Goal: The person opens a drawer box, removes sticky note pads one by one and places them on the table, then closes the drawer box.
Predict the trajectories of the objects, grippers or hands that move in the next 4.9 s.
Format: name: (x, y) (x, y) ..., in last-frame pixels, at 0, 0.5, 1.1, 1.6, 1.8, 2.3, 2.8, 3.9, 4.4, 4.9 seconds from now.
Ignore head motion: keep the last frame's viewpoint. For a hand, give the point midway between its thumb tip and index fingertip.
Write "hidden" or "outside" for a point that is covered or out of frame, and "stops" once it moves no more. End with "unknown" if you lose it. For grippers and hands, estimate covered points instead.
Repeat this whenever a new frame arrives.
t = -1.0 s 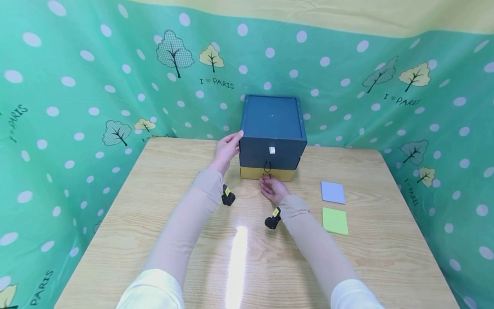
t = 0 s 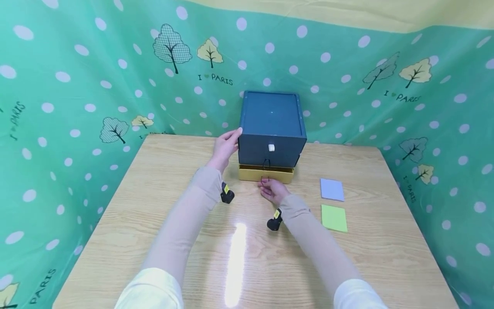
yellow drawer with loop handle: (266, 174) (266, 178) (265, 179) (266, 179) (266, 180) (266, 181) (266, 182) (266, 186) stops
right hand: (260, 182) (259, 190) (259, 194) (258, 194) (258, 195) (259, 197) (259, 200) (260, 209) (261, 212) (261, 219)

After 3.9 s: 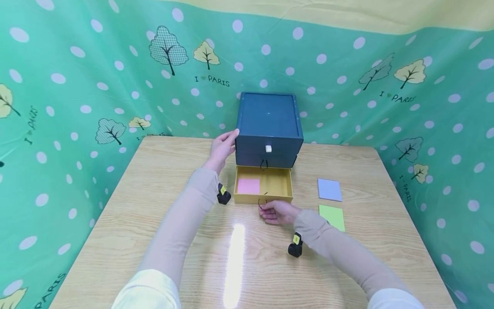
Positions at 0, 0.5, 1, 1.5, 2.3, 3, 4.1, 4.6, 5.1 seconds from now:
yellow drawer with loop handle: (263, 186) (264, 188) (264, 190) (264, 191) (265, 195) (266, 200) stops
right hand: (257, 209) (259, 213) (259, 220) (259, 225) (260, 234) (262, 245) (255, 192) (254, 198) (253, 205)

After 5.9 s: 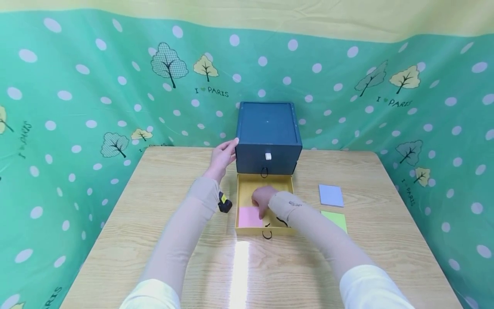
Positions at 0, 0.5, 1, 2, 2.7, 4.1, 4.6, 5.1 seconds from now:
pink sticky note pad: (251, 217) (251, 216) (252, 206) (262, 196) (295, 184) hidden hidden (358, 201)
right hand: (258, 215) (257, 216) (258, 203) (268, 191) (300, 180) unknown

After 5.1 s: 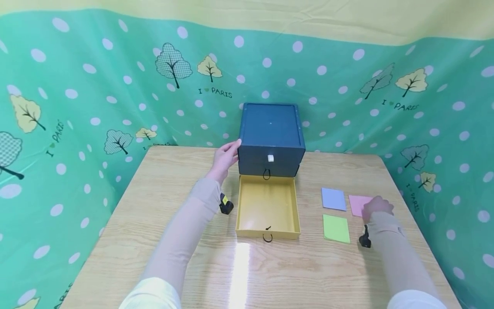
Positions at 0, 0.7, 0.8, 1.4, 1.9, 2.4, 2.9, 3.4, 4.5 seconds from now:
right hand: (371, 210) (376, 197) (374, 193) (361, 176) (333, 170) (303, 188) (281, 231) (273, 257) (262, 248)

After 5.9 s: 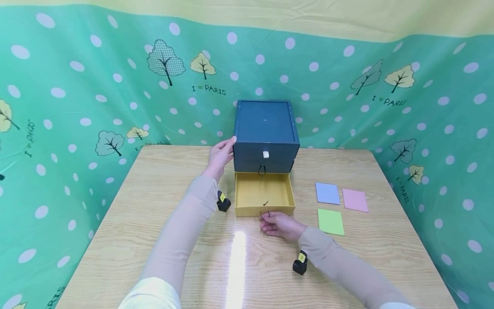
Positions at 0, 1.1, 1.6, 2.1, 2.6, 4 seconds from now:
yellow drawer with loop handle: (264, 196) (262, 191) (263, 189) (263, 186) (263, 183) hidden
right hand: (258, 221) (256, 210) (257, 205) (257, 197) (256, 190) unknown

